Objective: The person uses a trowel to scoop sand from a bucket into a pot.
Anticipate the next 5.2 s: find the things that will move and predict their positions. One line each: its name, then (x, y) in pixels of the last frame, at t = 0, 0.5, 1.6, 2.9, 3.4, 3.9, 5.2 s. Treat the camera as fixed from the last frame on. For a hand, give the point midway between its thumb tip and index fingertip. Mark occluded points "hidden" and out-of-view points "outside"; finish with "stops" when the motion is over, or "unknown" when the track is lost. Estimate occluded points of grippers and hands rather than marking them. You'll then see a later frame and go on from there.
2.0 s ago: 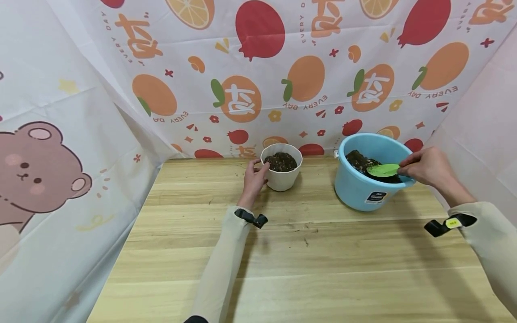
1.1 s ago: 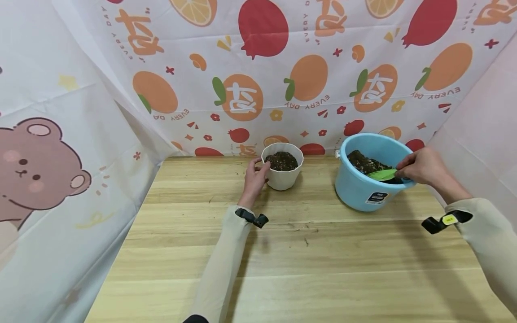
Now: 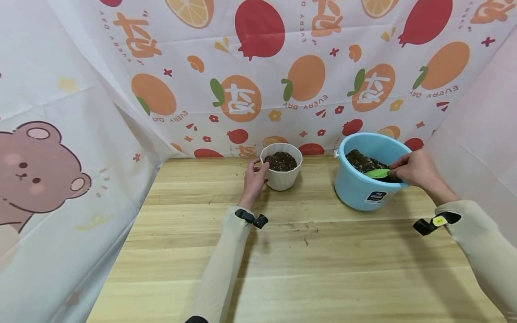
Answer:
small green trowel: (380, 173) (378, 173) (372, 172) (370, 168) (368, 165) (367, 164) (373, 161)
right hand: (378, 173) (376, 172) (369, 170) (366, 167) (363, 165) (362, 162) (369, 163)

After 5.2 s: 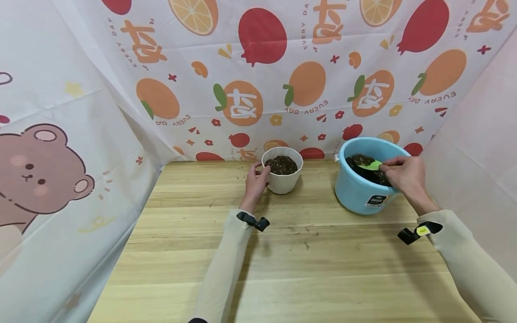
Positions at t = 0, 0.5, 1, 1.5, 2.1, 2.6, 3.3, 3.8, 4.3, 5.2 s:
small green trowel: (372, 165) (375, 164) (379, 160) (376, 155) (360, 147) (338, 143) (317, 151) (309, 156) (304, 163) (301, 166)
right hand: (369, 166) (372, 166) (377, 162) (375, 157) (358, 149) (336, 146) (313, 153) (306, 157) (300, 164) (296, 165)

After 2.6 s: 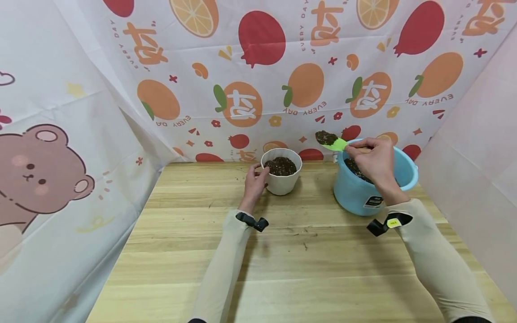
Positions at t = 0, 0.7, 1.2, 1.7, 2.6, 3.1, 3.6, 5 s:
small green trowel: (336, 144) (315, 152) (307, 156) (303, 163) (300, 166) (301, 166) (299, 165) (293, 161)
right hand: (334, 146) (312, 153) (304, 157) (299, 164) (295, 165) (294, 164) stops

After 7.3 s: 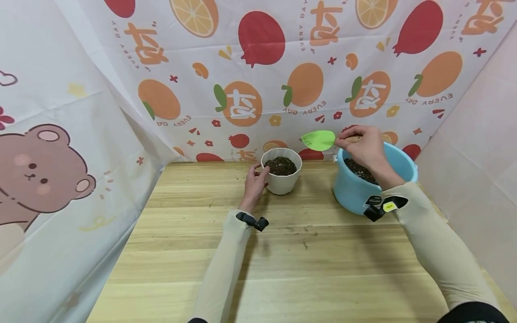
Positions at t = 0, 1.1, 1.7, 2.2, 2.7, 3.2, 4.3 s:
small green trowel: (321, 140) (375, 154) (382, 175) (378, 179) (374, 180) (372, 179) hidden
right hand: (325, 140) (381, 152) (385, 170) (378, 174) (371, 176) (368, 178) unknown

